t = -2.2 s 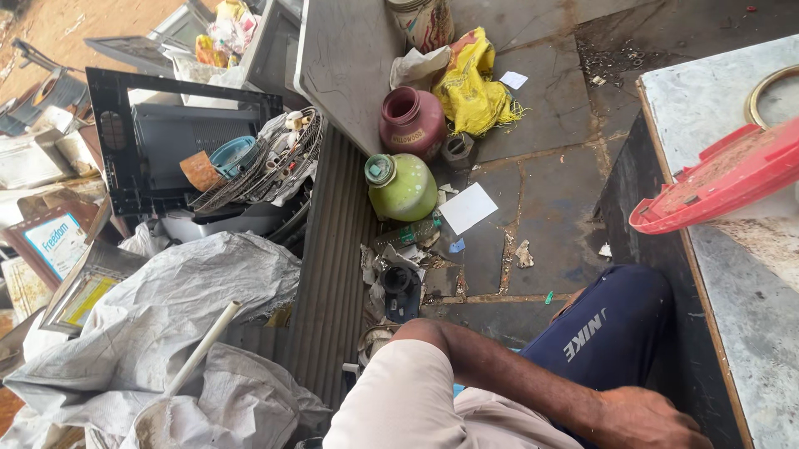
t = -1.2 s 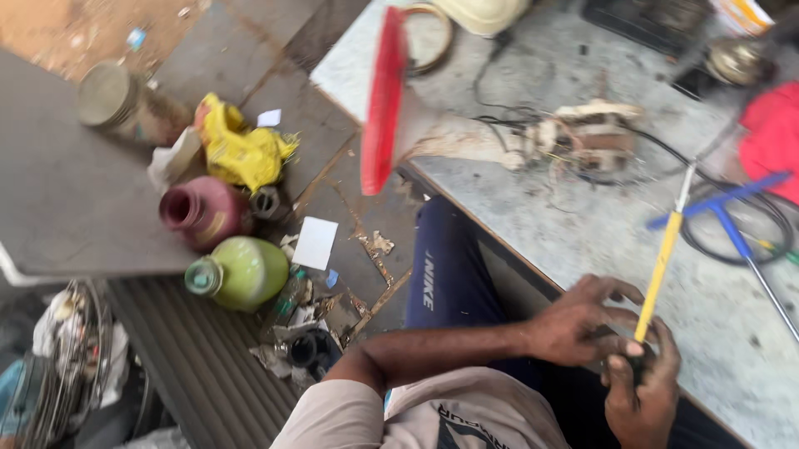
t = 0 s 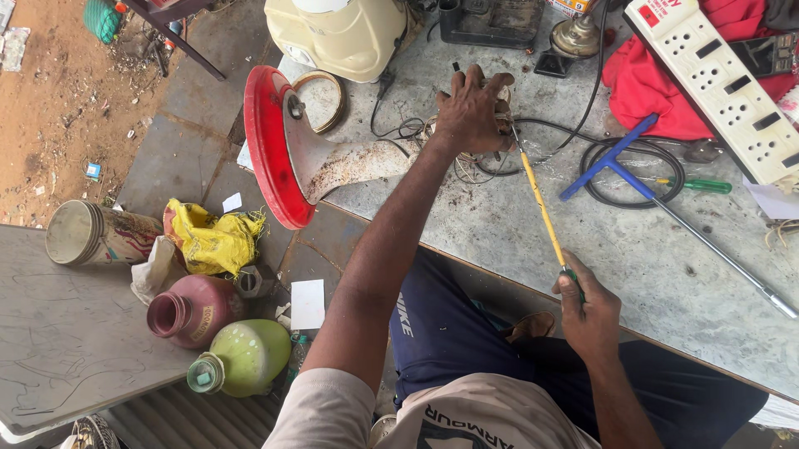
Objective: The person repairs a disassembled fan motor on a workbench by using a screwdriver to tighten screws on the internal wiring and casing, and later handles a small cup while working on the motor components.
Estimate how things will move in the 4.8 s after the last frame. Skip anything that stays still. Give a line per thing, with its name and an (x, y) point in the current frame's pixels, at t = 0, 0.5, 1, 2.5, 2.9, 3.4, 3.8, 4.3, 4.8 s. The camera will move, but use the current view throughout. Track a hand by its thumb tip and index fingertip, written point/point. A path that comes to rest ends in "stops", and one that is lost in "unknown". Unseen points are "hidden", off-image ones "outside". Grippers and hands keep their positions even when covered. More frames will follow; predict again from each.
long yellow screwdriver with green handle: (544, 210) (540, 202) (543, 204) (547, 224) (543, 228) (543, 229) (547, 231) (540, 240) (541, 236)
table fan body with red base and exposed motor: (360, 163) (361, 165) (361, 168) (365, 184) (361, 176) (362, 176) (361, 178) stops
left hand: (506, 154)/(509, 79) (513, 151)/(508, 81) (517, 151)/(492, 76) (509, 166)/(498, 100) (510, 162)/(497, 96) (510, 161)/(498, 96) (506, 166)/(499, 97) (506, 175)/(499, 104) (510, 212)/(507, 187)
right hand: (561, 278)/(565, 254) (558, 271)/(562, 249) (566, 285)/(567, 261) (556, 294)/(570, 268) (583, 292)/(553, 291) (560, 300)/(551, 289) (554, 300)/(572, 292) (544, 306)/(560, 299) (548, 294)/(556, 283)

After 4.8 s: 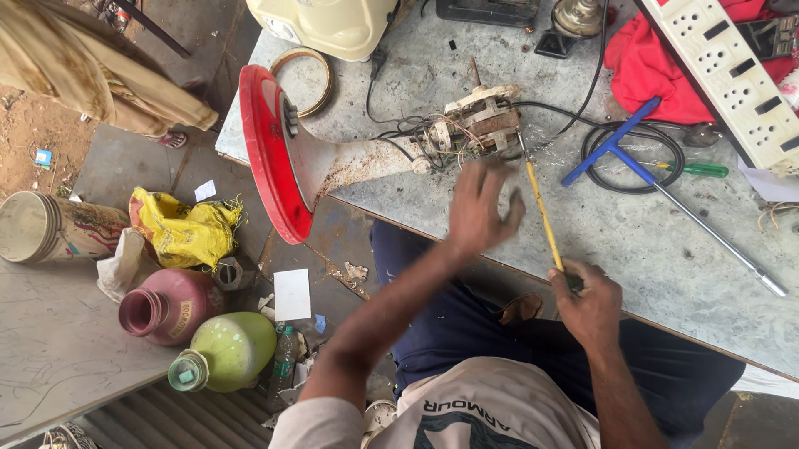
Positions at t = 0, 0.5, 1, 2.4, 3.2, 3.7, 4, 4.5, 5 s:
long yellow screwdriver with green handle: (544, 215) (541, 214) (543, 212) (548, 194) (550, 196) (541, 212) (531, 211) (532, 220) (533, 219)
left hand: (515, 190)/(513, 163) (553, 219)/(543, 212) (552, 223)/(552, 213) (555, 221)/(554, 215) (562, 221)/(552, 218) (542, 224)/(552, 211) (548, 227)/(546, 221) (535, 229)/(540, 214) (541, 226)/(542, 205)
right hand: (552, 273)/(560, 262) (550, 266)/(557, 259) (548, 267)/(558, 249) (553, 250)/(568, 231) (553, 246)/(573, 232) (556, 261)/(566, 246) (537, 262)/(553, 247) (552, 263)/(561, 241) (540, 269)/(559, 246)

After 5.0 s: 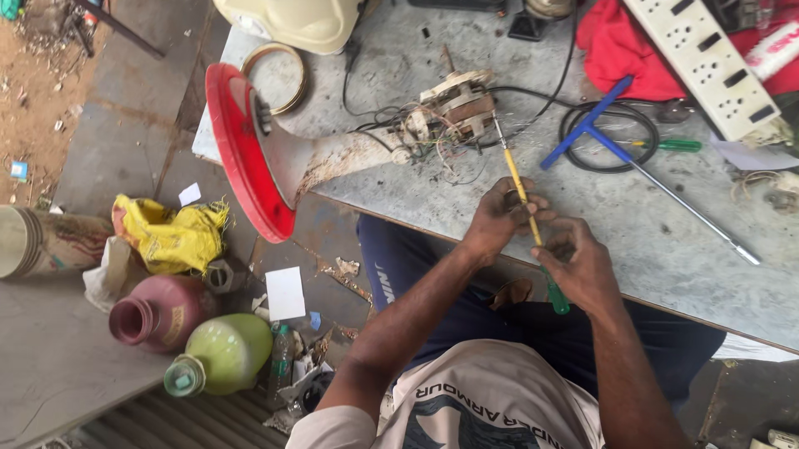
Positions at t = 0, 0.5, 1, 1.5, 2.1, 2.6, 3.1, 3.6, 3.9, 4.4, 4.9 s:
long yellow screwdriver with green handle: (524, 200) (525, 200) (521, 231) (508, 257) (495, 239) (506, 211) (502, 215) (494, 217) stops
left hand: (532, 206)/(532, 185) (538, 204)/(534, 192) (531, 231)/(529, 226) (515, 259)/(515, 256) (504, 240)/(503, 240) (479, 199)/(469, 193) (449, 150)/(445, 133) (463, 164)/(450, 152) (465, 162)/(452, 150) (459, 157)/(451, 148) (446, 95)/(439, 68)
right hand: (533, 251)/(552, 227) (532, 253)/(544, 244) (533, 195)/(540, 186) (494, 127)/(498, 131) (518, 256)/(520, 237) (521, 285)/(531, 262) (529, 280)/(538, 253) (511, 286)/(521, 264) (503, 285)/(507, 267) (509, 284)/(524, 257) (521, 282)/(511, 270)

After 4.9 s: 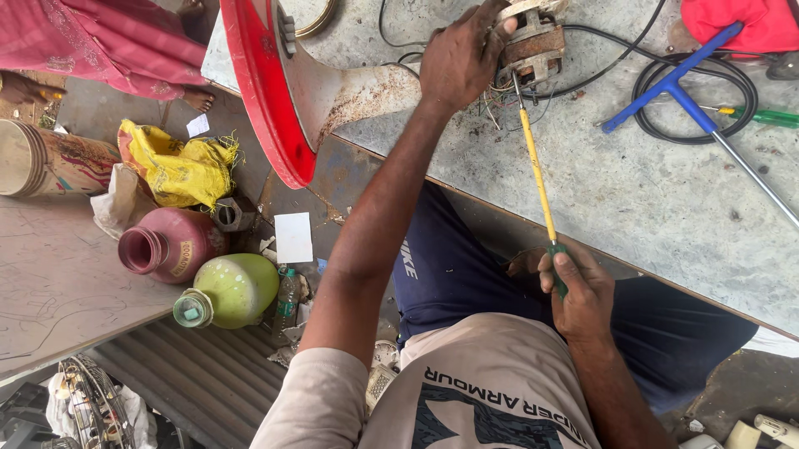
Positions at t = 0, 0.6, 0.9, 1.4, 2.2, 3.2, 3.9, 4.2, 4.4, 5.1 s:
long yellow screwdriver with green handle: (538, 175) (533, 174) (531, 172) (544, 172) (546, 169) (547, 171) (555, 153) (553, 154) (541, 160) (536, 156)
table fan body with red base and exposed motor: (367, 92) (366, 94) (366, 96) (368, 101) (371, 105) (372, 106) (378, 111) (377, 109) (365, 109) (366, 107)
left hand: (508, 27)/outside (501, 25)/outside (501, 28)/(498, 4) (502, 33)/(493, 7) (511, 95)/(487, 9) (513, 94)/(486, 3) (516, 71)/(488, 8) (502, 70)/(481, 3) (502, 75)/(483, 4) (507, 81)/(476, 1)
right hand: (563, 257)/(552, 242) (552, 242)/(544, 223) (550, 244)/(538, 224) (556, 248)/(569, 227) (570, 245)/(564, 231) (577, 242)/(551, 239) (593, 220)/(570, 220) (565, 231)/(584, 213) (586, 228)/(550, 226) (572, 225)/(558, 216)

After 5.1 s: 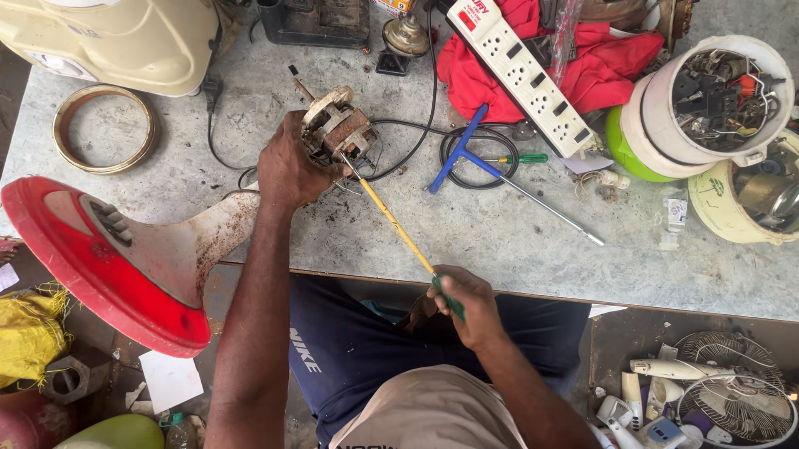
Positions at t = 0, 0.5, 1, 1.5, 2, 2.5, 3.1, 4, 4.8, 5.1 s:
long yellow screwdriver with green handle: (397, 226) (399, 224) (402, 224) (407, 224) stops
left hand: (352, 172)/(304, 116) (353, 173)/(305, 118) (345, 166)/(306, 116) (357, 170)/(308, 110) (358, 169)/(309, 108) (356, 169)/(309, 108) (356, 169)/(306, 109) (354, 169)/(309, 109) (358, 180)/(320, 137) (366, 188)/(347, 158)
right hand: (445, 276)/(432, 270) (425, 286)/(429, 273) (439, 275)/(436, 271) (457, 277)/(440, 271) (456, 267)/(436, 279) (434, 282)/(448, 262) (443, 279)/(451, 261) (435, 282)/(451, 265) (432, 284)/(445, 262) (456, 268)/(441, 268)

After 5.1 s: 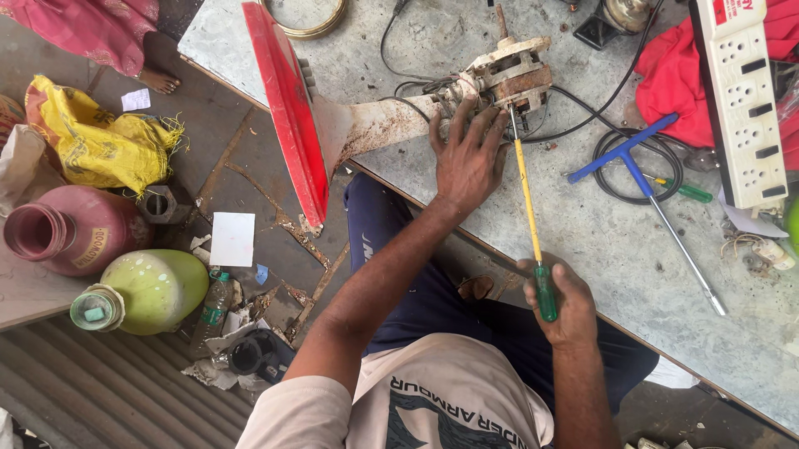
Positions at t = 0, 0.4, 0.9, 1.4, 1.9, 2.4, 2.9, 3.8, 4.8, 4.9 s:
long yellow screwdriver with green handle: (528, 201) (526, 200) (529, 183) (529, 178) (529, 178) (520, 191) (520, 198) (521, 195) stops
left hand: (504, 149)/(504, 111) (503, 156)/(505, 122) (529, 155)/(516, 152) (528, 152)/(515, 156) (527, 149)/(515, 155) (523, 158)/(513, 160) (521, 160)/(515, 172) (520, 162)/(511, 159) (528, 170)/(519, 163) (527, 168)/(520, 160)
right hand: (557, 267)/(538, 260) (528, 268)/(537, 265) (512, 233)/(529, 233) (509, 227)/(525, 226) (511, 225)/(526, 220) (551, 257)/(520, 249) (529, 265)/(526, 250) (535, 258)/(531, 251) (536, 260)/(553, 252) (538, 262)/(553, 244)

